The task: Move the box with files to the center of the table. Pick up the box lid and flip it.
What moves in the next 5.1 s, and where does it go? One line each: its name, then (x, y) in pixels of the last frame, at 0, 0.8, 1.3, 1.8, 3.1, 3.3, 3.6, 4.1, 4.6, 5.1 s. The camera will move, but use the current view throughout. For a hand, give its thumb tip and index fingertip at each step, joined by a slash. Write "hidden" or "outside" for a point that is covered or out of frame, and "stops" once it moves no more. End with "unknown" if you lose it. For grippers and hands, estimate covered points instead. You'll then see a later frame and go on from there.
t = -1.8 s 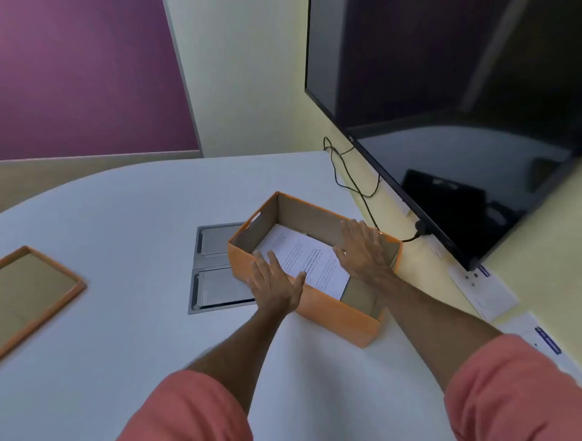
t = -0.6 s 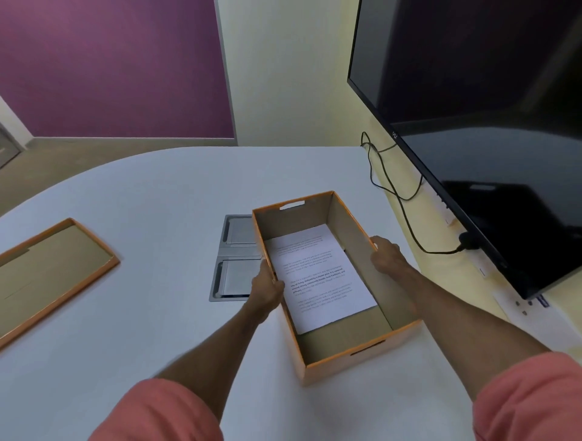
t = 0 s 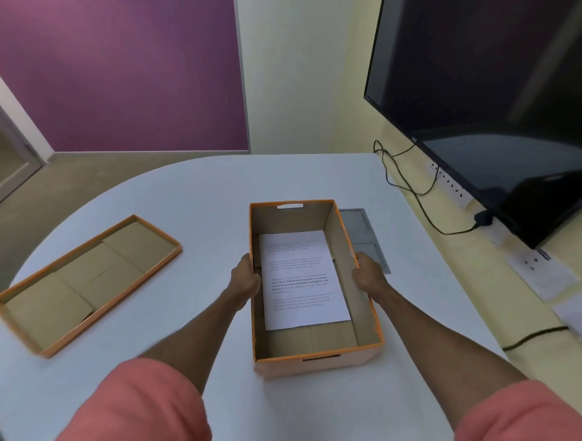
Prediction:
orange cardboard box with papers: (309, 286) (242, 372) outside stops
orange box lid: (91, 280) (91, 280) (91, 280) (91, 280) (146, 281) (150, 287) (164, 294) (168, 297) (171, 274) (204, 239)
left hand: (256, 277)/(256, 258) (231, 328)/(214, 304) (218, 314)/(197, 287) (116, 316)/(97, 288) (82, 311)/(72, 294) (99, 316)/(84, 300) (98, 306)/(94, 302) (64, 288)/(68, 282) (61, 287)/(67, 268) (104, 250)/(101, 236)
right hand: (363, 273)/(353, 269) (329, 324)/(328, 307) (279, 300)/(293, 271) (170, 296)/(183, 259) (107, 301)/(115, 285) (127, 298)/(129, 284) (146, 294)/(142, 280) (160, 283)/(172, 273) (174, 260)/(176, 254) (222, 227)/(216, 217)

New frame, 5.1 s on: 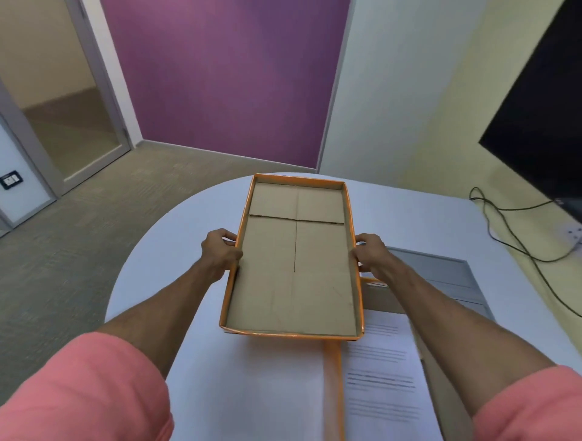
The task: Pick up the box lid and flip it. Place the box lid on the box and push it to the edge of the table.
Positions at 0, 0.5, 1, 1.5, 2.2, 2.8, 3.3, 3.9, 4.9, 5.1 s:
orange box lid: (295, 257) (372, 316) (393, 298) (450, 299) (438, 282) (406, 315) (404, 357) (404, 382) (408, 397) (407, 396)
left hand: (243, 258)/(241, 244) (314, 317)/(308, 299) (372, 261)/(361, 246) (492, 247)/(457, 224) (350, 255)/(340, 275) (345, 286)/(339, 300) (346, 324)/(336, 332) (348, 347)/(337, 353) (365, 388)/(339, 374) (363, 388)/(339, 375)
right hand: (358, 260)/(351, 248) (445, 316)/(430, 308) (450, 313)/(448, 313) (479, 190)/(461, 211) (525, 219)/(501, 221) (473, 291)/(464, 288) (458, 333)/(451, 329) (457, 358)/(450, 351) (457, 393)/(474, 369) (454, 394)/(472, 370)

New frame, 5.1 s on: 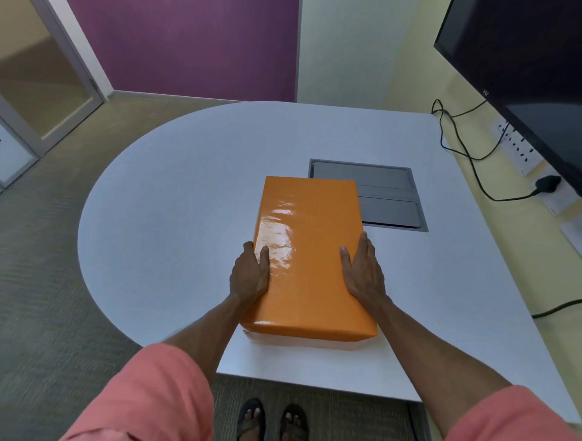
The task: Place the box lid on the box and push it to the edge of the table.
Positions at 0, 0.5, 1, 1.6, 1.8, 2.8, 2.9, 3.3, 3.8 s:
orange cardboard box with papers: (306, 342) (306, 342) (306, 342) (301, 336) (300, 340) (491, 400) (511, 409) (576, 429) outside
orange box lid: (309, 256) (308, 257) (309, 258) (312, 258) (312, 258) (434, 283) (448, 288) (494, 301) (522, 311)
left hand: (267, 247)/(255, 245) (288, 220)/(271, 205) (304, 226)/(286, 210) (266, 215)/(252, 226) (273, 242)/(256, 242) (395, 267)/(369, 263) (410, 271)/(384, 267) (456, 284)/(425, 278) (483, 293)/(451, 287)
right hand: (342, 248)/(364, 234) (332, 221)/(350, 200) (325, 222)/(341, 203) (340, 233)/(362, 228) (333, 248)/(359, 243) (470, 273)/(476, 267) (487, 278)/(492, 273) (535, 295)/(536, 289) (562, 307)/(563, 299)

